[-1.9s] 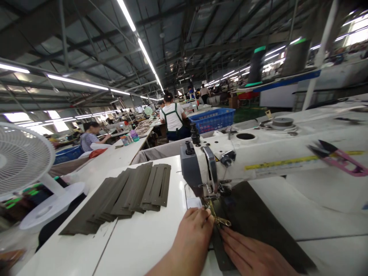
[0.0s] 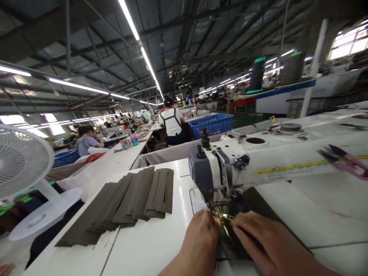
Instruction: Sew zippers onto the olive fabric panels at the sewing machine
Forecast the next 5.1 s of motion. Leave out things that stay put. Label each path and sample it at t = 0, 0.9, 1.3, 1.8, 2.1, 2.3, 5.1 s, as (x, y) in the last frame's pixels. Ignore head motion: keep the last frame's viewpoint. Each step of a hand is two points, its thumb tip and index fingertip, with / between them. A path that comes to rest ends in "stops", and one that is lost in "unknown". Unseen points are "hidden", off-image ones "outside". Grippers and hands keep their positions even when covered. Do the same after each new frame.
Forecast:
olive fabric panel with gold zipper: (253, 221) (252, 222) (254, 220) (254, 217) (249, 211) (247, 212) (268, 229)
left hand: (221, 230)/(223, 227) (221, 232)/(225, 225) (219, 238)/(226, 235) (220, 231)/(226, 230) (216, 228)/(221, 227) (215, 240)/(221, 229) (215, 222)/(227, 230)
right hand: (241, 230)/(228, 226) (226, 205)/(228, 211) (254, 258)/(227, 242) (247, 240)/(222, 230) (244, 232)/(219, 223) (243, 237)/(222, 225) unknown

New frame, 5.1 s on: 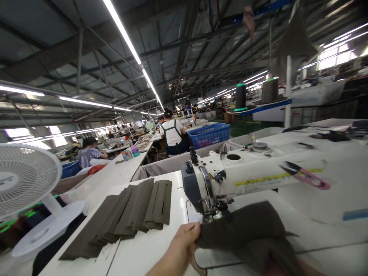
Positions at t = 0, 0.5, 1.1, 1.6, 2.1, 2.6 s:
olive fabric panel with gold zipper: (247, 234) (248, 243) (250, 253) (260, 259) (250, 253) (253, 244)

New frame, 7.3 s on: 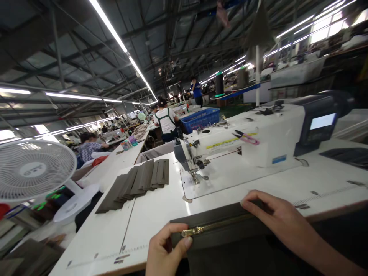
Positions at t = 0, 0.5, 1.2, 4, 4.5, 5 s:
olive fabric panel with gold zipper: (224, 245) (227, 243) (225, 253) hidden hidden hidden
olive fabric panel with gold zipper: hidden hidden hidden outside (266, 173) (232, 208)
left hand: (190, 238)/(186, 231) (204, 251)/(191, 225) (216, 253)/(221, 237) unknown
right hand: (241, 201)/(245, 210) (241, 204)/(243, 216) (235, 244)/(231, 241) outside (260, 178)/(267, 180) (238, 210)/(240, 214)

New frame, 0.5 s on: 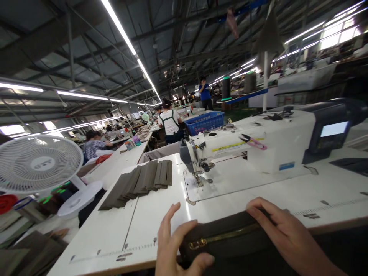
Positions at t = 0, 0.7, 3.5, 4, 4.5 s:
olive fabric panel with gold zipper: (233, 247) (230, 257) hidden hidden hidden
olive fabric panel with gold zipper: hidden hidden outside (274, 179) (237, 212)
left hand: (210, 253)/(196, 226) (221, 256)/(226, 240) unknown
right hand: (248, 208)/(249, 221) (241, 248)/(236, 245) outside (268, 184)/(276, 185) (244, 214)/(246, 219)

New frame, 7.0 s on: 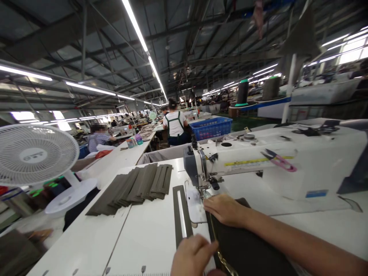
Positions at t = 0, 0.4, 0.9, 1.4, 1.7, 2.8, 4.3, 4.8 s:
olive fabric panel with gold zipper: (244, 242) (246, 243) (250, 240) (245, 239) (245, 239) (242, 231) (242, 220) (244, 214)
olive slotted zipper facing strip: (182, 215) (182, 215) (182, 215) (182, 215) (182, 215) (196, 244) (207, 231) (198, 222)
left hand: outside/(218, 237) outside/(216, 215) (232, 258)/(212, 209) (236, 262)/(213, 209) (235, 264)/(212, 209) (187, 263)/(194, 245) (204, 218)/(208, 215) unknown
right hand: (207, 205)/(208, 211) (240, 198)/(251, 210) (242, 196)/(244, 189) (235, 214)/(224, 202) (224, 222)/(214, 205) (216, 227)/(205, 210) (218, 214)/(207, 201) (213, 211)/(207, 201)

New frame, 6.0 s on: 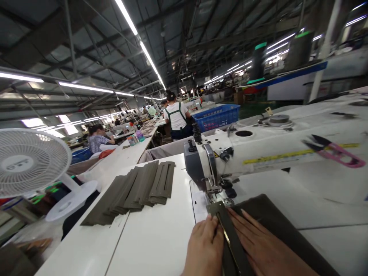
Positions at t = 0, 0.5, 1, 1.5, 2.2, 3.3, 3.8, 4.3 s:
olive fabric panel with gold zipper: (267, 238) (254, 216) (257, 214) (255, 215) (255, 224) (264, 232) (263, 227) (254, 210)
olive slotted zipper facing strip: (228, 242) (223, 223) (225, 221) (225, 221) (226, 229) (228, 235) (225, 226) (221, 210)
left hand: (220, 233)/(222, 228) (214, 212)/(218, 208) (213, 213)/(219, 209) (211, 211)/(216, 205) (213, 210)/(219, 207) (223, 232)/(225, 225) (222, 227)/(223, 218) (217, 216)/(221, 212)
right hand: (245, 246)/(218, 224) (237, 228)/(214, 211) (236, 225)/(214, 207) (235, 226)/(214, 208) (228, 219)/(212, 202) unknown

